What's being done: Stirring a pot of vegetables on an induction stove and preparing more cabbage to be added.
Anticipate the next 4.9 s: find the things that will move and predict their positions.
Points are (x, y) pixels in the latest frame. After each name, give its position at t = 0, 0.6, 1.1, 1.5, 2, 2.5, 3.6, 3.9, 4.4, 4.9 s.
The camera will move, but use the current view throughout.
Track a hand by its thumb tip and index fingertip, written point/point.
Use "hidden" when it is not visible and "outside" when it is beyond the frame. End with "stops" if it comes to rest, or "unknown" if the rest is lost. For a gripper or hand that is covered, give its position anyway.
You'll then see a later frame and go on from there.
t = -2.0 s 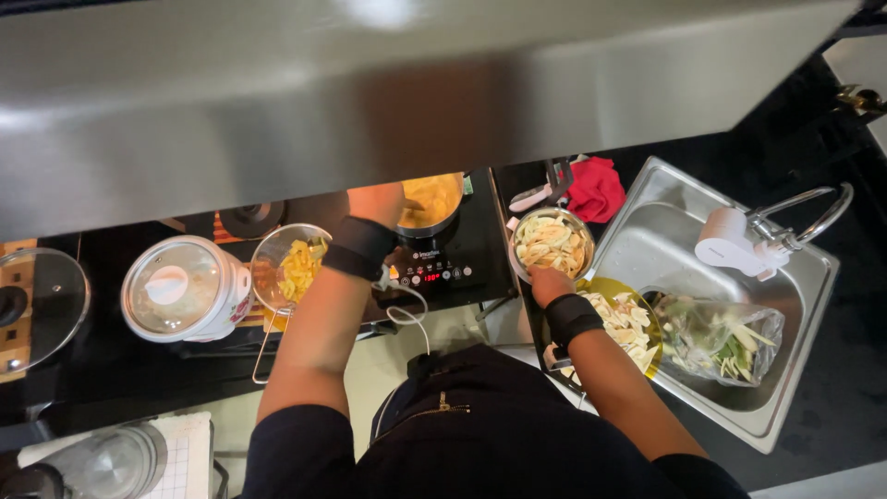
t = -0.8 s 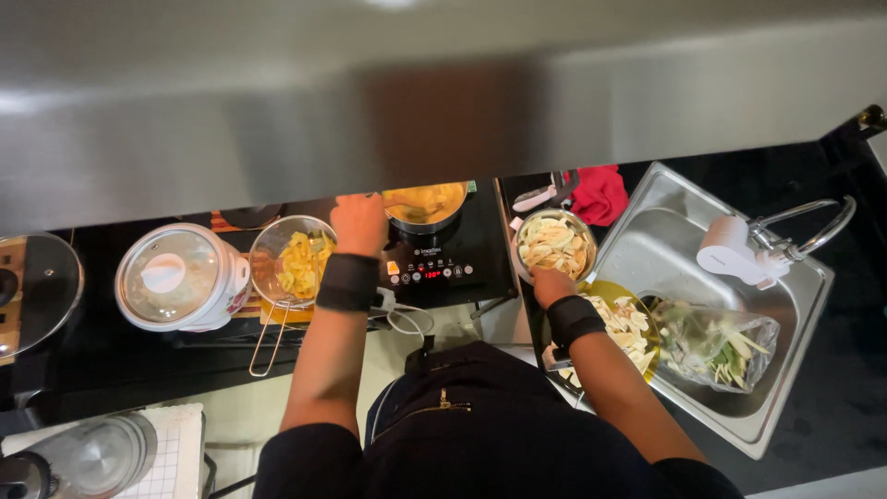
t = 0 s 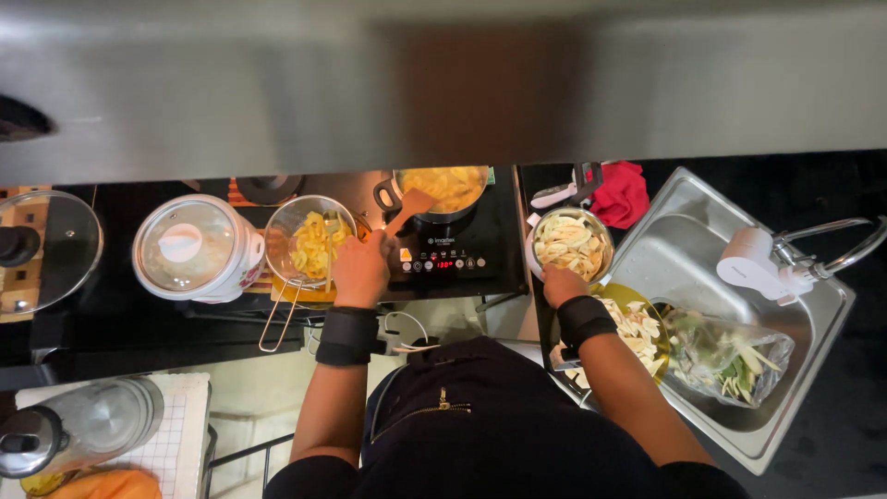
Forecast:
wooden spatula: (399, 219) (402, 228) (405, 229) (405, 229) (406, 230) (407, 230) (399, 211) (405, 210) (414, 209) (410, 196)
left hand: (384, 249)/(382, 236) (391, 277)/(386, 248) (394, 283)/(390, 250) (395, 285)/(391, 252) (395, 284)/(390, 252) (395, 283)/(391, 250) (382, 234)/(384, 219) (404, 181)/(401, 186) (405, 225)/(421, 208) (408, 232)/(405, 209)

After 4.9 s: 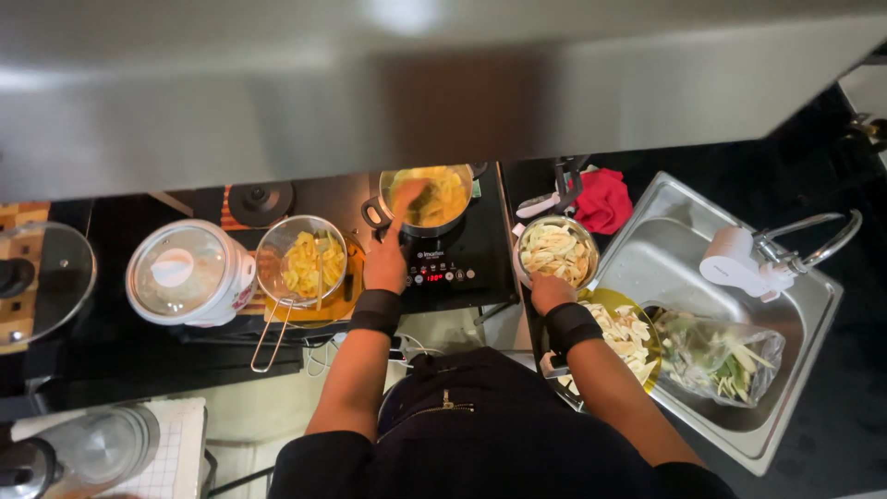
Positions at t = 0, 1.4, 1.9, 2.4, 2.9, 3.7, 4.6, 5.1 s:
wooden spatula: (399, 213) (395, 214) (409, 200) (421, 201) (390, 188) (400, 201) (402, 202) (402, 193)
left hand: (398, 248)/(395, 226) (381, 227)/(373, 224) (398, 222)/(398, 215) (408, 207)/(413, 205) (378, 189)/(370, 192) (385, 201)/(379, 202) (393, 198)/(388, 199) (392, 194)/(384, 198)

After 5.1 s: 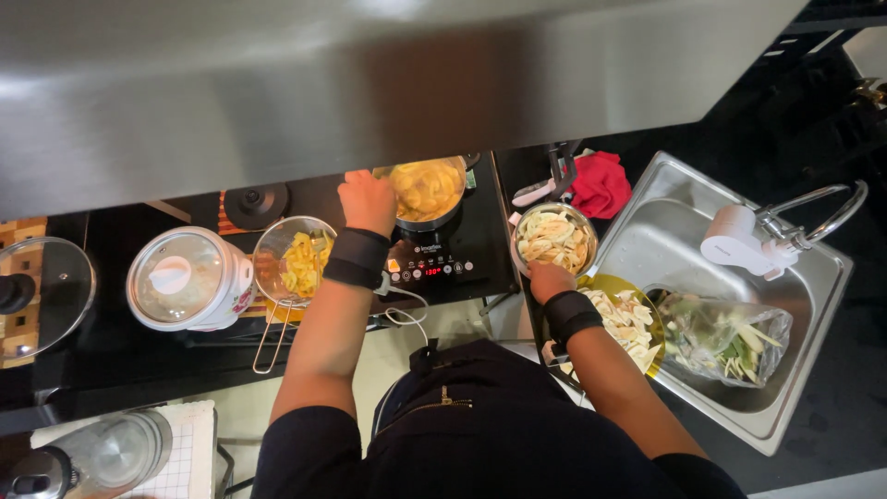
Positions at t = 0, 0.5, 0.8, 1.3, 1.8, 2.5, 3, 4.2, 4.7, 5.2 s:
wooden spatula: (396, 187) (411, 192) (410, 206) (408, 197) hidden hidden hidden (386, 206) hidden hidden
left hand: (386, 189)/(379, 193) (395, 195)/(390, 198) (391, 208)/(390, 212) (392, 196)/(391, 195) (375, 166)/(370, 143) (390, 187)/(380, 164) (395, 184)/(391, 164) (373, 183)/(363, 159) (396, 217)/(386, 198) (391, 218)/(371, 201)

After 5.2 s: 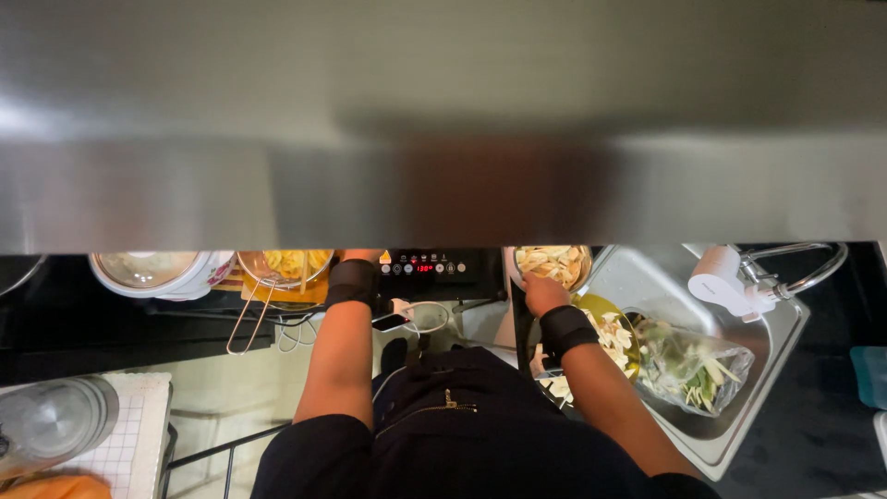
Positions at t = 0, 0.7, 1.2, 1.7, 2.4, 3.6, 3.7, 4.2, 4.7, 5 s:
wooden spatula: hidden hidden hidden hidden (386, 218) (395, 241) stops
left hand: (389, 212)/(369, 193) (372, 236)/(373, 223) (399, 223)/(398, 218) (404, 216)/(403, 216) (370, 238)/(369, 232) (373, 289)/(376, 265) (373, 289)/(376, 265) (375, 299)/(375, 270) stops

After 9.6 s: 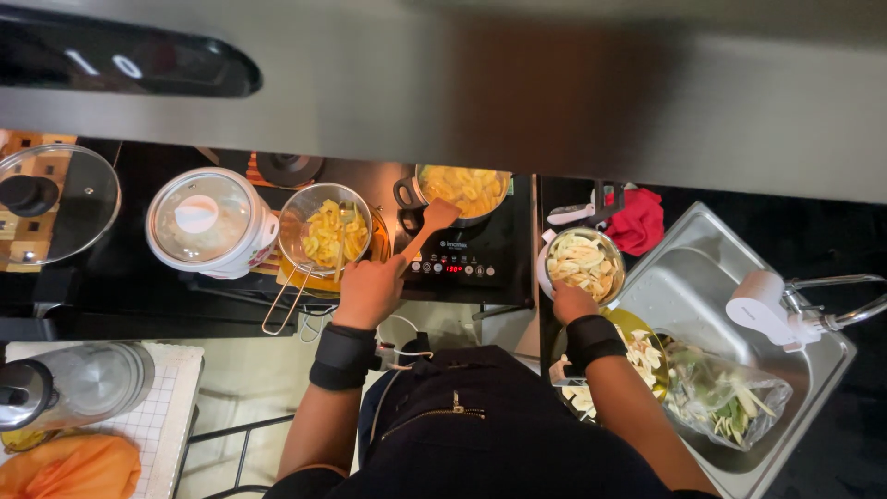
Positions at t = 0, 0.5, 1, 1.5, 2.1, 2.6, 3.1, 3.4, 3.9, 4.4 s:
left hand: (399, 281)/(399, 267) (395, 278)/(400, 266) (394, 280)/(397, 269) (393, 281)/(396, 269) (398, 285)/(399, 270) (401, 258)/(402, 233) (448, 191)/(444, 196) (461, 178)/(460, 173) (468, 155)/(464, 135) (452, 155)/(451, 138)

